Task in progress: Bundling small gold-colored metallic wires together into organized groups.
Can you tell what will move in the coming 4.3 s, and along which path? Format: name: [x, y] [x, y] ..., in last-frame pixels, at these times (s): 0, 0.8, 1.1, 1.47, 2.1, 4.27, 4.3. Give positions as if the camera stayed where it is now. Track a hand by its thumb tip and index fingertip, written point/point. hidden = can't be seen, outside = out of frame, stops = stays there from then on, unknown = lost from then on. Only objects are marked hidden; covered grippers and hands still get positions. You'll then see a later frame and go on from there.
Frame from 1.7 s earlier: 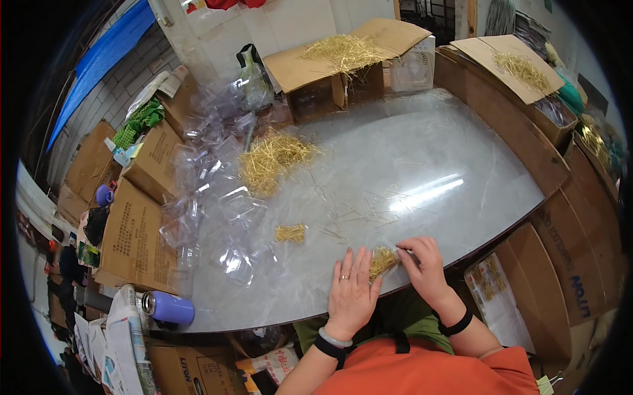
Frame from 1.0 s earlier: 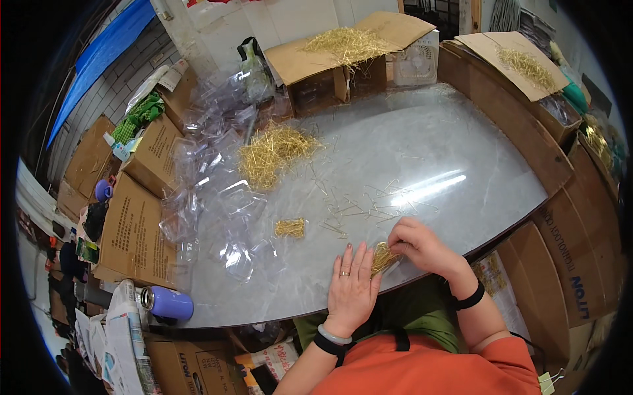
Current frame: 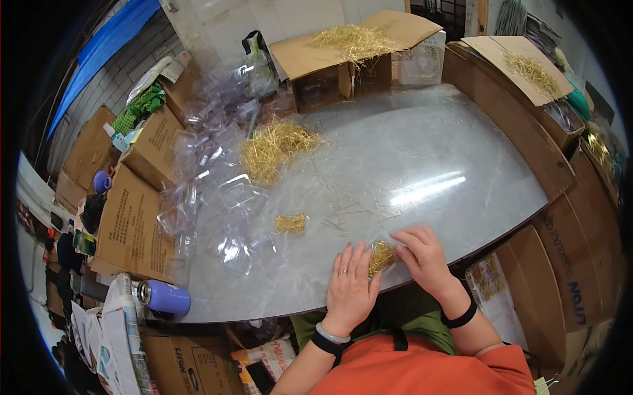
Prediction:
small clear case of gold wires: [382, 257] [374, 265] [373, 263] [375, 261] [394, 252] [519, 187] [519, 187]
left hand: [378, 274]/[368, 250] [379, 281]/[359, 245] [375, 291]/[353, 246] [375, 296]/[354, 248] [376, 285]/[354, 247] [378, 279]/[364, 257] [375, 281]/[360, 259]
right hand: [397, 251]/[395, 236] [377, 272]/[377, 246] [368, 273]/[377, 243] [367, 274]/[373, 242] [384, 265]/[396, 232] [512, 189]/[520, 186] [511, 189]/[519, 186]

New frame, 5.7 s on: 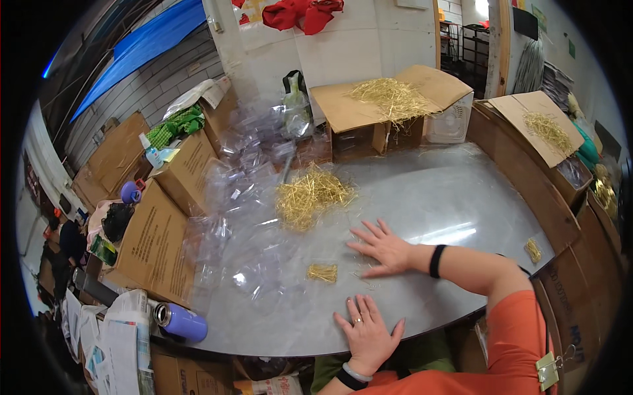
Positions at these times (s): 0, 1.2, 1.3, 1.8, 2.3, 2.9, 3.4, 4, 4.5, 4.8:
loose bunch of gold wires: [372, 259] [388, 315] [389, 314] [380, 309] [403, 313] [403, 313] [403, 313] [403, 313] [400, 304] [395, 305]
left hand: [400, 320]/[363, 298] [397, 325]/[368, 285] [398, 325]/[371, 285] [387, 318]/[368, 292] [395, 347]/[380, 298] [367, 354]/[364, 323] [373, 351]/[370, 322] [397, 342]/[382, 306] [398, 338]/[378, 303] [400, 339]/[385, 300]
right hand: [364, 275]/[352, 242] [387, 311]/[379, 283] [385, 305]/[379, 277] [385, 319]/[372, 292] [467, 190]/[476, 182] [465, 160]/[473, 152] [457, 170]/[465, 163] [404, 278]/[394, 257] [429, 312]/[438, 276] [398, 327]/[405, 296]

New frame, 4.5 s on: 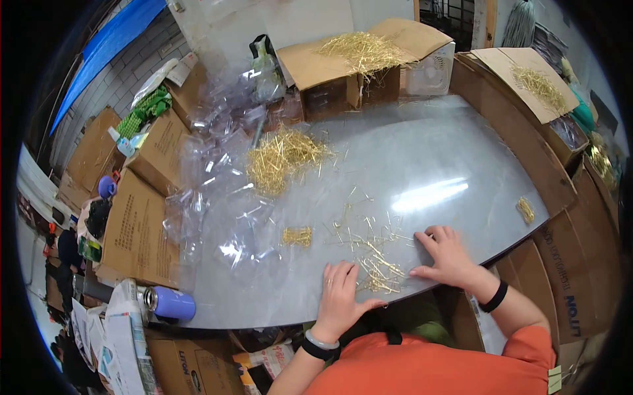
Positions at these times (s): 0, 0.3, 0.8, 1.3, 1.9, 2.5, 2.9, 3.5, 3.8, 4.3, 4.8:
loose bunch of gold wires: [378, 267] [372, 267] [372, 269] [372, 260] [360, 276] [369, 266] [361, 269] [370, 266] stops
left hand: [380, 303]/[356, 266] [381, 303]/[362, 262] [378, 291]/[356, 256] [373, 288]/[371, 265] [342, 303]/[334, 280] [356, 289]/[344, 266] [371, 296]/[352, 265] [377, 289]/[367, 264] [377, 290]/[366, 266] [378, 290]/[367, 266] [377, 290]/[354, 261]
right hand: [412, 274]/[420, 234] [380, 290]/[385, 257] [393, 279]/[387, 265] [382, 253]/[395, 217] [385, 285]/[382, 260] [385, 287]/[385, 256] [380, 281]/[372, 270] [368, 222]/[366, 213] [350, 189]/[353, 182] [367, 233]/[358, 228] [379, 244]/[362, 239]

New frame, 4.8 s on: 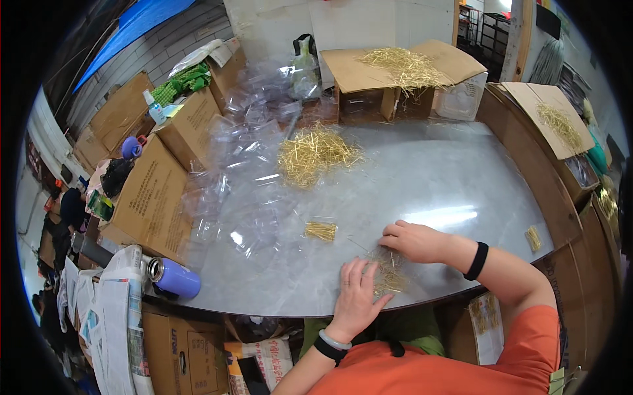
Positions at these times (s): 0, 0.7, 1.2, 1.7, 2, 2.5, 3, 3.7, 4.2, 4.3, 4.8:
left hand: [390, 295]/[374, 263] [388, 295]/[380, 258] [390, 292]/[389, 264] [389, 295]/[385, 262] [391, 292]/[383, 257] [386, 296]/[385, 261] [394, 293]/[384, 260] [394, 294]/[387, 259] [390, 291]/[389, 261] stops
right hand: [398, 251]/[382, 243] [405, 282]/[390, 261] [408, 288]/[406, 260] [403, 295]/[404, 262] [414, 289]/[413, 259] [398, 290]/[397, 257] [368, 244]/[359, 237] [416, 278]/[421, 274] [418, 269]/[417, 266] [422, 267]/[420, 265] [403, 293]/[398, 263]

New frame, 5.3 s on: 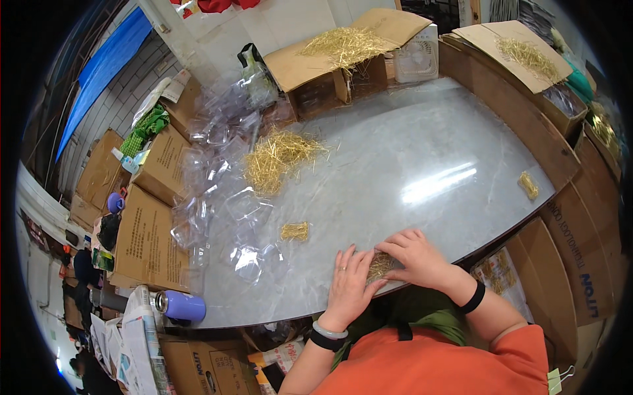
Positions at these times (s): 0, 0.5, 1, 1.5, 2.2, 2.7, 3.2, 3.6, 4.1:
loose bunch of gold wires: [380, 266] [381, 266] [377, 264] [363, 267] [370, 253] [370, 262] [365, 266] [365, 268] [373, 265]
left hand: [382, 281]/[372, 250] [384, 280]/[372, 249] [378, 279]/[366, 247] [349, 291]/[334, 263] [357, 278]/[341, 249] [364, 280]/[356, 246] [366, 292]/[350, 269] [360, 277]/[353, 259] [372, 284]/[358, 246]

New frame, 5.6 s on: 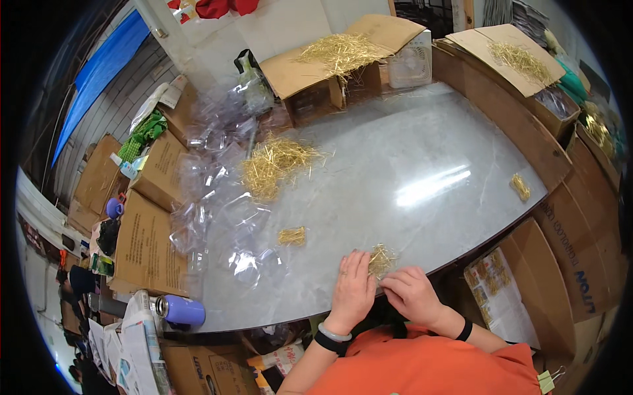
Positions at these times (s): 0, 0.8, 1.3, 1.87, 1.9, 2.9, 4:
left hand: [373, 276]/[367, 253] [378, 281]/[370, 254] [378, 277]/[370, 252] [377, 279]/[367, 252] [377, 279]/[366, 253] [361, 285]/[346, 263] [368, 276]/[358, 246]
right hand: [387, 293]/[384, 284] [406, 265]/[408, 261] [410, 254]/[405, 244] [388, 262]/[387, 248] [387, 263]/[388, 246] [395, 271]/[377, 245] [391, 274]/[379, 253]

